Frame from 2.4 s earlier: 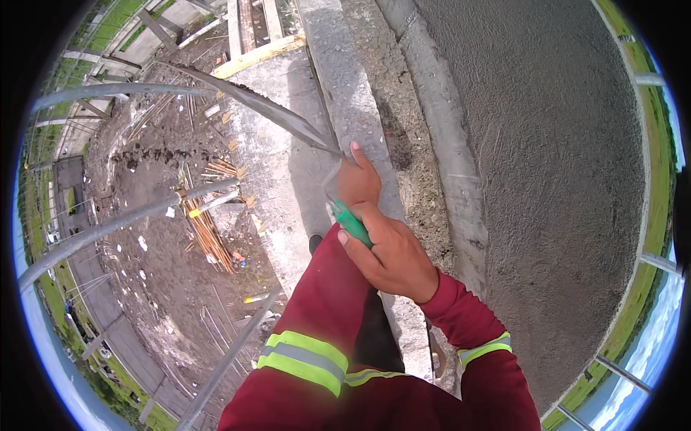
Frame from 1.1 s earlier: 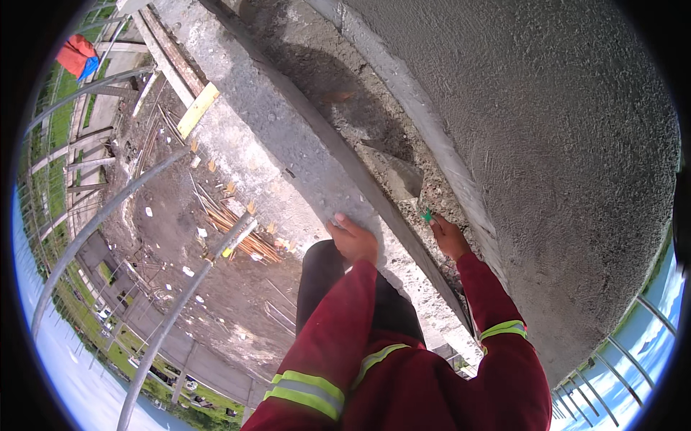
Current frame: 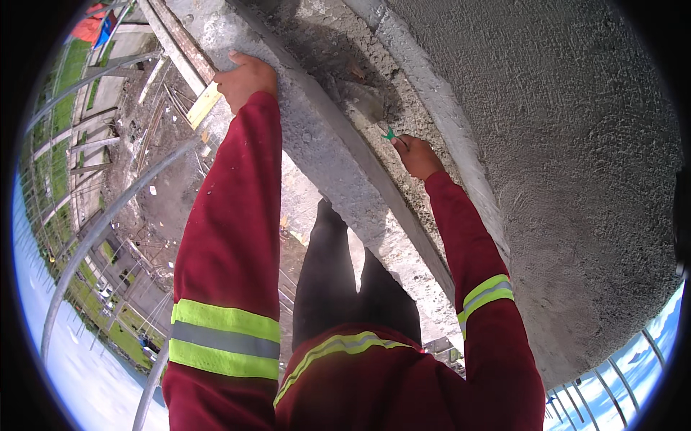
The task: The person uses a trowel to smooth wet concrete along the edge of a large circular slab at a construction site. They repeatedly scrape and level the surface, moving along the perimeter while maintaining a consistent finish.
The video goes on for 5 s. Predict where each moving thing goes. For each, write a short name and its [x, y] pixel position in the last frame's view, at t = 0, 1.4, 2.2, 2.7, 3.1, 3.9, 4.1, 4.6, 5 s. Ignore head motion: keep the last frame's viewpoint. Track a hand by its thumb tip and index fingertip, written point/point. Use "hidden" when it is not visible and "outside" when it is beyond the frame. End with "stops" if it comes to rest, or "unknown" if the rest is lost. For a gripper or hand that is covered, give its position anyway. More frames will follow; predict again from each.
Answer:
trowel with green handle: [371, 109] [422, 144] [415, 167] [414, 167] [382, 118] [399, 146] [386, 123] [417, 135] [419, 153]
right hand: [398, 145]/[402, 150] [429, 194]/[427, 198] [425, 204]/[419, 213] [430, 201]/[424, 216] [400, 173]/[403, 174] [418, 183]/[408, 195] [406, 164]/[397, 176] [434, 182]/[424, 194] [436, 202]/[429, 210]

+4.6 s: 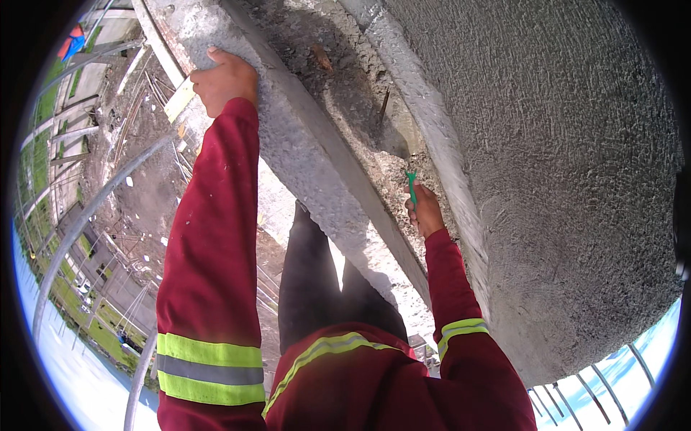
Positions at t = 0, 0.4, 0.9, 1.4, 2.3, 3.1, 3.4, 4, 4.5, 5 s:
trowel with green handle: [399, 140] [401, 158] [391, 155] [403, 150] [387, 151] [383, 47] [367, 41] outside [359, 5] [344, 18]
left hand: [213, 50]/[201, 78] [214, 49]/[202, 77] [214, 49]/[203, 78] [213, 49]/[201, 78] [215, 48]/[203, 77] [215, 50]/[204, 79] [216, 50]/[206, 78] [219, 51]/[210, 78] [225, 56]/[213, 82] [226, 57]/[214, 82]
right hand: [414, 189]/[404, 200] [416, 209]/[409, 217] [413, 207]/[406, 217] [413, 198]/[413, 203] [400, 201]/[404, 209] [388, 129]/[394, 119] [371, 86]/[379, 91] [359, 54]/[362, 70] [361, 53]/[365, 69] [352, 58]/[358, 72]

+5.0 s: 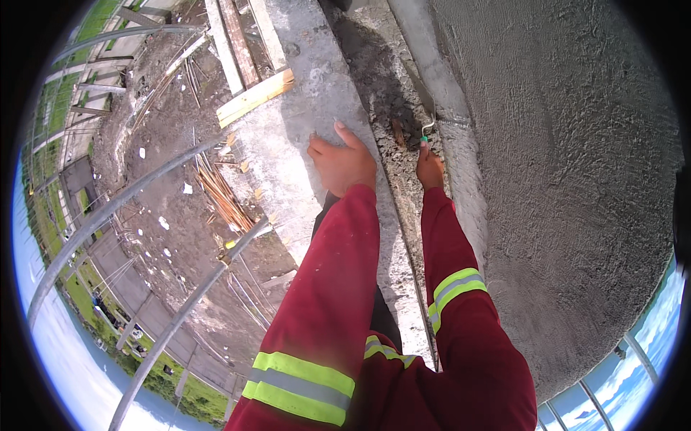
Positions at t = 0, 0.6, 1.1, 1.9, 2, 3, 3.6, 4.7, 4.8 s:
trowel with green handle: [424, 101] [447, 129] [475, 142] [449, 126] [439, 132] [431, 150] [430, 153] [466, 115] [419, 138]
right hand: [424, 143]/[422, 152] [441, 177]/[439, 192] [439, 180]/[431, 188] [442, 166]/[437, 183] [436, 167]/[431, 186] [435, 191]/[430, 213] [430, 195]/[429, 218] [440, 167]/[429, 186] [422, 175]/[419, 196]

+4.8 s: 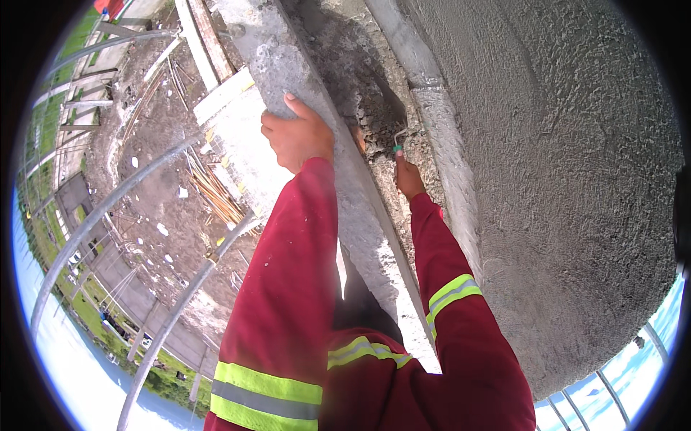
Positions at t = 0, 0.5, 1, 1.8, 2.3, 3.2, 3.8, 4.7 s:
trowel with green handle: [394, 110] [417, 90] [397, 107] [403, 97] [402, 101] [424, 88] [425, 92] [416, 94]
right hand: [401, 149]/[400, 172] [415, 146]/[405, 169] [405, 148]/[401, 169] [398, 147]/[395, 169] [404, 150]/[403, 160] [411, 148]/[410, 154] [422, 147]/[420, 158] [418, 147]/[414, 163]

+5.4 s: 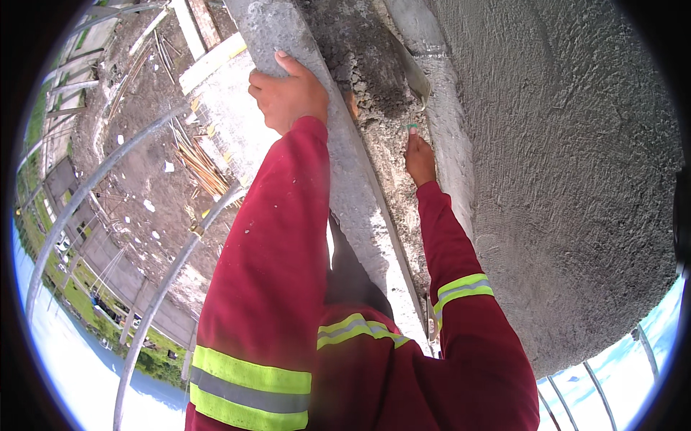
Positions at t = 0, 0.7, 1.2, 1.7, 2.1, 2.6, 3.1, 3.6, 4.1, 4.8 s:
trowel with green handle: [418, 83] [381, 118] [416, 145] [419, 143] [402, 117] [377, 96] [379, 97] [414, 172] [385, 131] [399, 109]
small orange-brown fragment: [352, 105] [352, 105] [352, 105] [352, 105] [352, 105] [352, 105] [352, 105] [352, 105] [352, 105] [360, 90]
right hand: [412, 130]/[404, 146] [388, 151]/[389, 167] [407, 184]/[399, 202] [410, 189]/[405, 204] [400, 162]/[398, 178] [391, 136]/[389, 155] [389, 127]/[393, 144] [424, 214]/[421, 221] [401, 166]/[401, 176] [425, 140]/[423, 159]

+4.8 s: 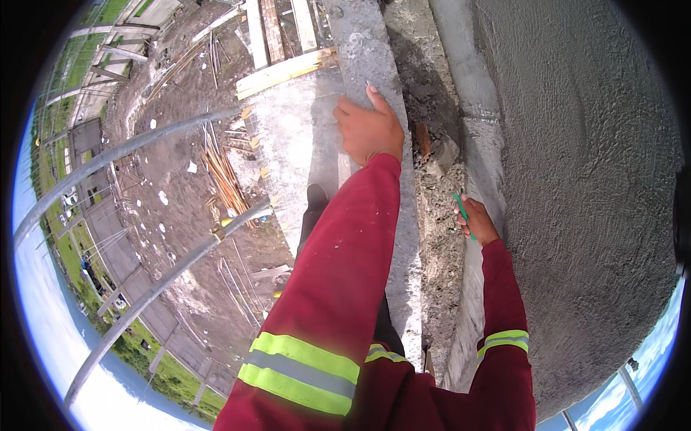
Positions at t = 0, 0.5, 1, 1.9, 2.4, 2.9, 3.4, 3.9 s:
trowel with green handle: [446, 164] [490, 129] [195, 136] [431, 126] [438, 111] [433, 148] [415, 126] [449, 222]
small orange-brown fragment: [422, 139] [440, 96] [167, 186] hidden hidden hidden hidden hidden
left hand: [372, 90]/[345, 102] [391, 86]/[356, 94] [397, 85]/[366, 86] [367, 87]/[338, 104] stops
right hand: [464, 195]/[458, 213] [527, 190]/[517, 208] [249, 176]/[257, 160] [425, 166]/[432, 165] [440, 157]/[446, 154] [441, 196]/[443, 191] [426, 176]/[426, 167] [448, 266]/[443, 269]

